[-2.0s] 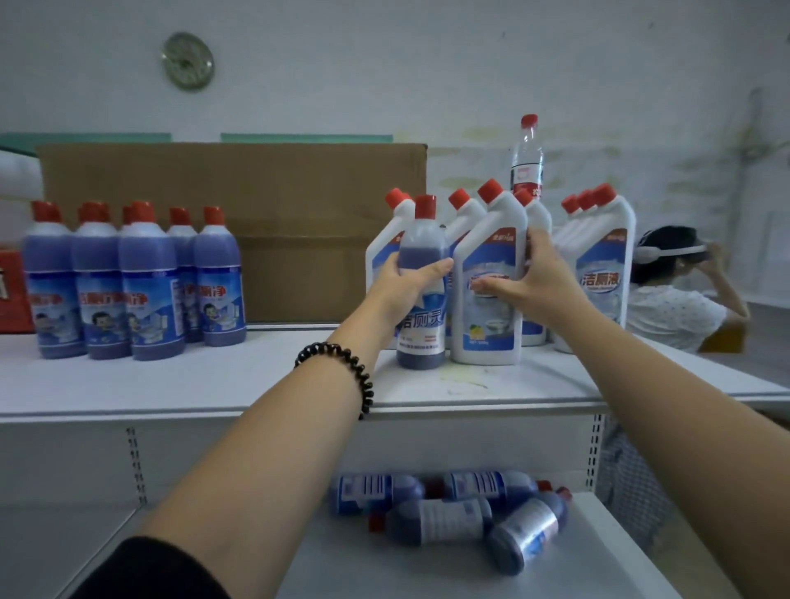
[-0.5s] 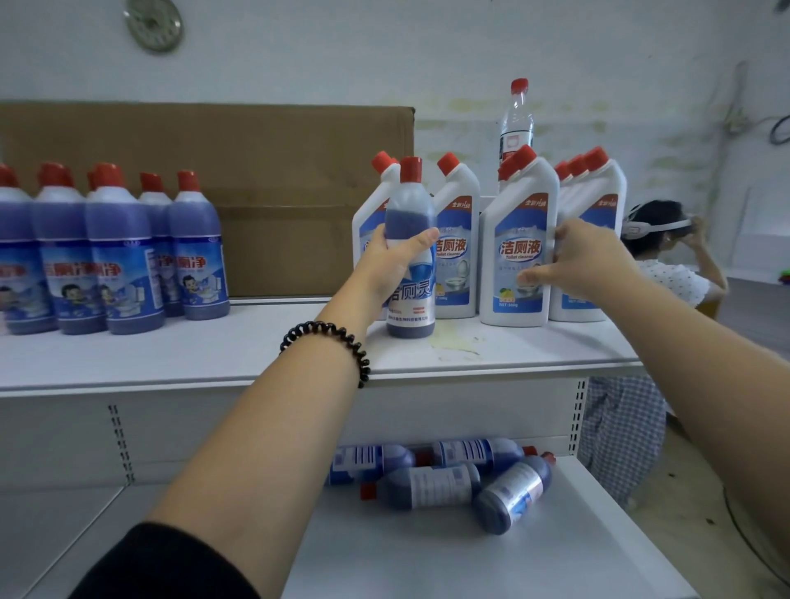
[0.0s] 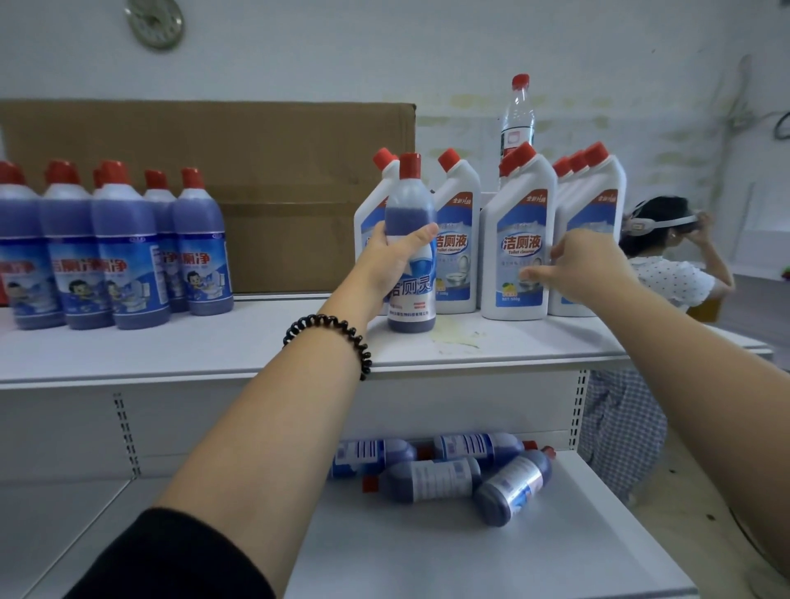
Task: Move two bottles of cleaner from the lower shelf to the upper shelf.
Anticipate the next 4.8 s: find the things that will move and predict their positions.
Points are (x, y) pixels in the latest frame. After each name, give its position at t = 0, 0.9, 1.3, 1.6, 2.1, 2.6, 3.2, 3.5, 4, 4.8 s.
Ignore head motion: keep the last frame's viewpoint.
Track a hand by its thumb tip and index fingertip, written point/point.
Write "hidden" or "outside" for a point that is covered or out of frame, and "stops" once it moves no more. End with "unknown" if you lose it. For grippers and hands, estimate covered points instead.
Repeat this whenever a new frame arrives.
blue cleaner bottle with white label: (411, 247) (287, 252) outside outside hidden outside outside outside outside outside
left hand: (436, 227)/(416, 225) (334, 228)/(315, 223) outside/(8, 224) outside outside outside outside outside outside outside
right hand: (519, 271)/(548, 265) (451, 319)/(477, 319) (193, 349)/(230, 350) outside outside outside outside outside outside outside

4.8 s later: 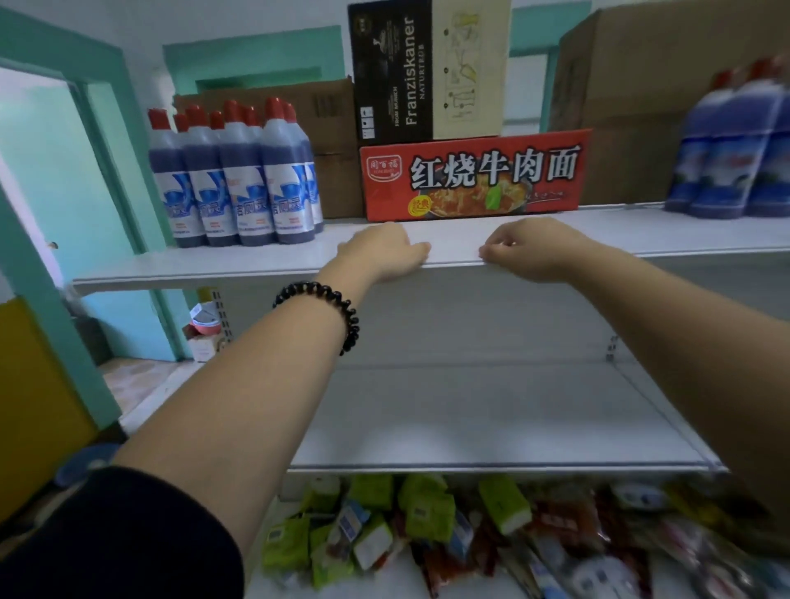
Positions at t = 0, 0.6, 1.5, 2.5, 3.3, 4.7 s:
left hand: (431, 243)/(402, 266) outside outside outside outside outside
right hand: (479, 248)/(485, 252) outside outside outside outside outside

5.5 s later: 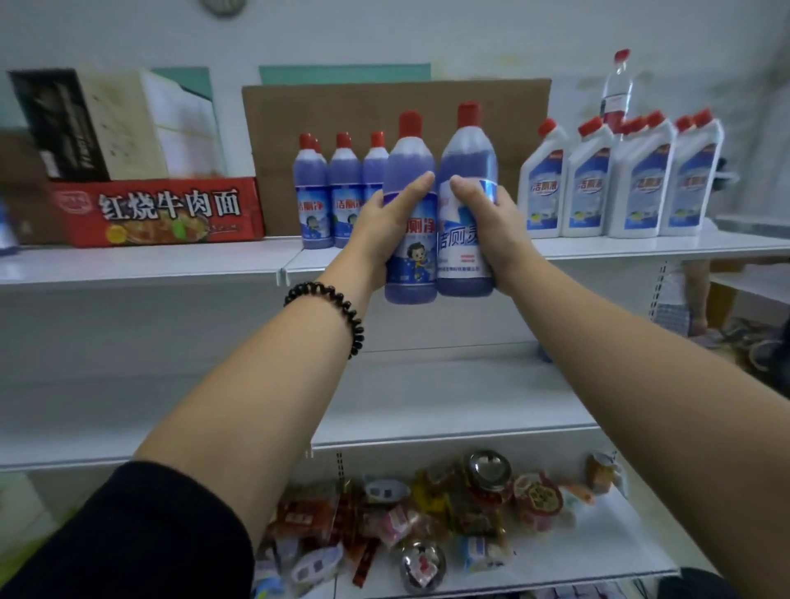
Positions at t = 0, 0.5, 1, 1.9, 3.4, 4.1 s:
blue cleaner bottle with cartoon label: (410, 212) (390, 191) (415, 195) (414, 191) hidden hidden
blue cleaner bottle with white label: (467, 205) (460, 176) (469, 191) (470, 192) (136, 193) outside
left hand: (435, 184)/(434, 195) (405, 162)/(389, 169) (440, 179)/(417, 151) (419, 173)/(397, 145) (55, 251)/(62, 258) outside
right hand: (440, 184)/(451, 193) (448, 160)/(454, 164) (458, 172)/(465, 181) (459, 175)/(468, 182) (108, 174)/(138, 180) outside

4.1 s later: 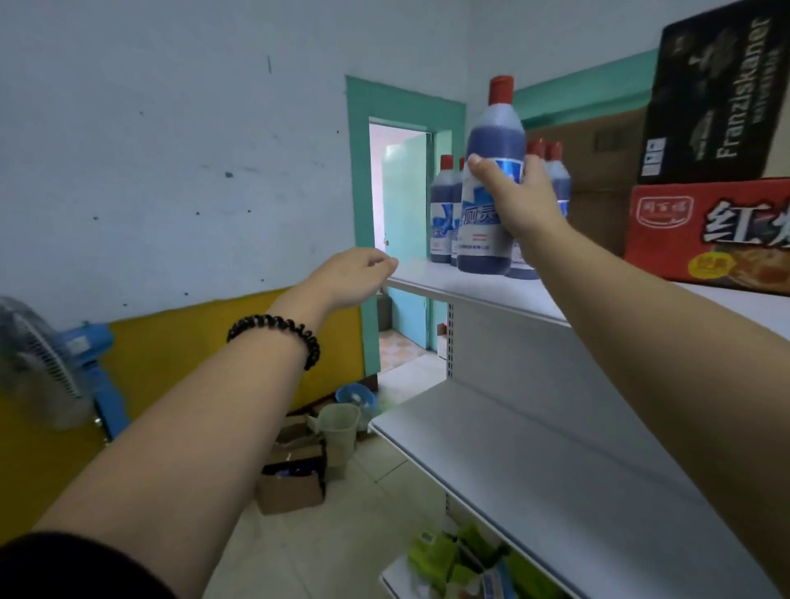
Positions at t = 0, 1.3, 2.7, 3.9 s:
blue cleaner bottle with white label: (491, 180) (407, 211) (414, 211) hidden
left hand: (395, 257)/(393, 264) (401, 264)/(407, 260) (423, 273)/(422, 272) unknown
right hand: (473, 154)/(497, 165) (406, 233)/(429, 221) (443, 284)/(462, 289) unknown

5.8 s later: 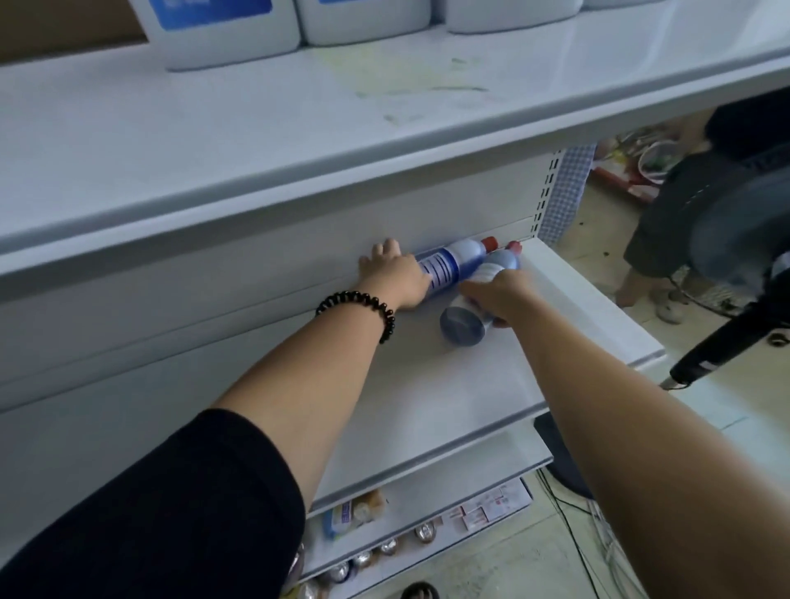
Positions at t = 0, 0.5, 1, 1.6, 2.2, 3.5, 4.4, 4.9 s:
blue cleaner bottle with cartoon label: (441, 268) (431, 306) (447, 342) (498, 491) hidden hidden hidden hidden
blue cleaner bottle with white label: (480, 296) (497, 329) (533, 341) (763, 487) hidden hidden hidden hidden
left hand: (425, 274)/(402, 259) (448, 325)/(416, 306) (470, 337)/(463, 346) (583, 475)/(587, 493) unknown
right hand: (466, 283)/(485, 294) (467, 325)/(498, 310) (523, 303)/(502, 317) (717, 466)/(591, 392) unknown

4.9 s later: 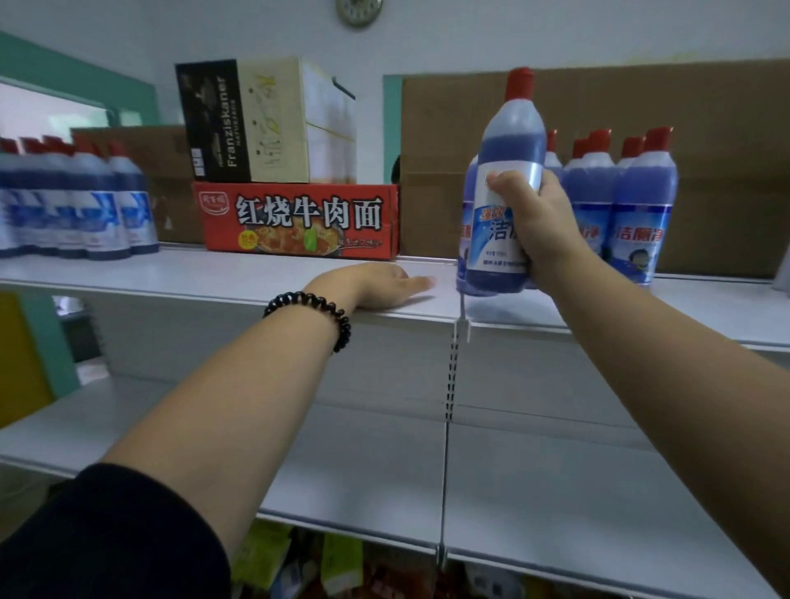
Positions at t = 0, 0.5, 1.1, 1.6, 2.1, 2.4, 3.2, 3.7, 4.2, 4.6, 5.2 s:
blue cleaner bottle with white label: (506, 185) (220, 185) outside outside outside outside (5, 198) stops
left hand: (436, 277)/(406, 283) (147, 288)/(137, 298) outside outside outside/(1, 209) outside/(12, 213) outside/(13, 216) outside/(6, 215) outside/(3, 212) outside/(10, 216) outside/(3, 216)
right hand: (487, 176)/(501, 173) (185, 171)/(225, 168) outside/(14, 172) outside/(16, 186) outside/(23, 198) outside/(25, 200) outside/(32, 208) outside/(33, 218) stops

